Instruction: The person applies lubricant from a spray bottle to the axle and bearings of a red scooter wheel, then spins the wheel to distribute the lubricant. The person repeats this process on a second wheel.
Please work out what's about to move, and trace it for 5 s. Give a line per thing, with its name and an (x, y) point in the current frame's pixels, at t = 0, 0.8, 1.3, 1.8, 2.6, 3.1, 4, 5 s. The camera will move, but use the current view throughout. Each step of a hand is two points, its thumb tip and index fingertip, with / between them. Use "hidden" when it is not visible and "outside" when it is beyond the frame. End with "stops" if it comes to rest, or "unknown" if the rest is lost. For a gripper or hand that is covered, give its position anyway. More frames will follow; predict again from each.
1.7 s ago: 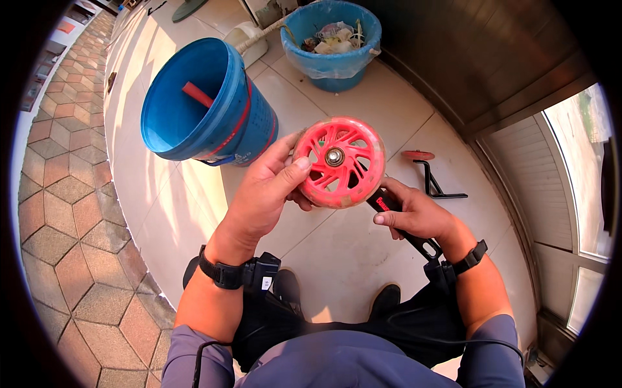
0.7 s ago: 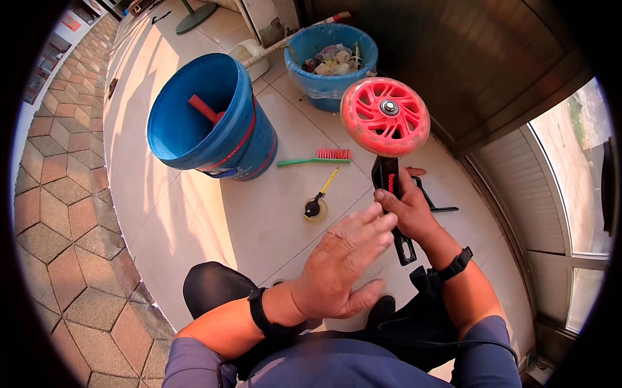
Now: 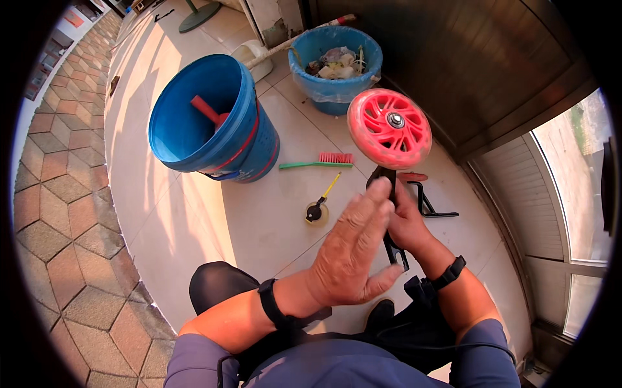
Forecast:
left hand: (386, 243)/(372, 182) (393, 270)/(401, 219) (378, 216)/(358, 153) (395, 258)/(407, 221) (394, 230)/(390, 177) (381, 217)/(367, 158) (393, 236)/(395, 186) (393, 242)/(404, 198)

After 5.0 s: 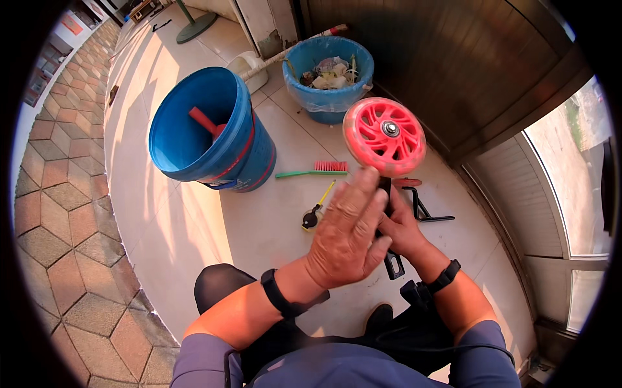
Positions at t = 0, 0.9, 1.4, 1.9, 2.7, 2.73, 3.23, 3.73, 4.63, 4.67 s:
left hand: (383, 245)/(390, 201) (391, 254)/(401, 212) (377, 226)/(370, 172) (390, 261)/(400, 216) (392, 265)/(410, 230) (393, 272)/(414, 240) (393, 271)/(410, 236) (360, 210)/(354, 161) (374, 234)/(382, 189) (366, 219)/(368, 171)

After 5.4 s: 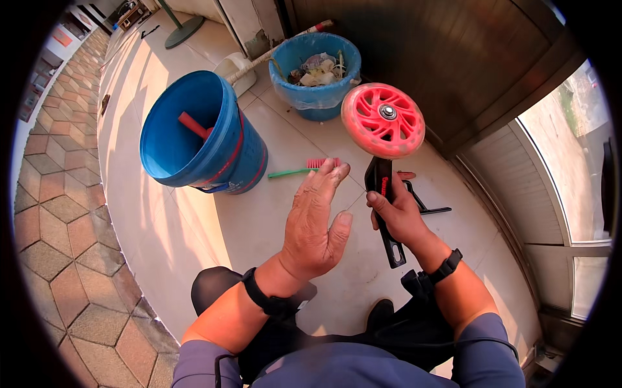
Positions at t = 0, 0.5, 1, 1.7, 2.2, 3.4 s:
red wheel with black bracket: (384, 123) (391, 120) (366, 137) (287, 135) (288, 175) (473, 204)
red wheel with black bracket: (408, 181) (408, 181) (408, 181) (408, 181) (404, 185) (569, 205)
left hand: (346, 214)/(337, 168) (388, 277)/(404, 241) (363, 211)/(360, 200) (328, 203)/(327, 196) (319, 240)/(315, 225) (473, 328)/(474, 294)
right hand: (366, 194)/(373, 175) (366, 196)/(369, 178) (353, 213)/(361, 176) (377, 213)/(374, 180) (411, 220)/(420, 198) (531, 252)/(534, 235)

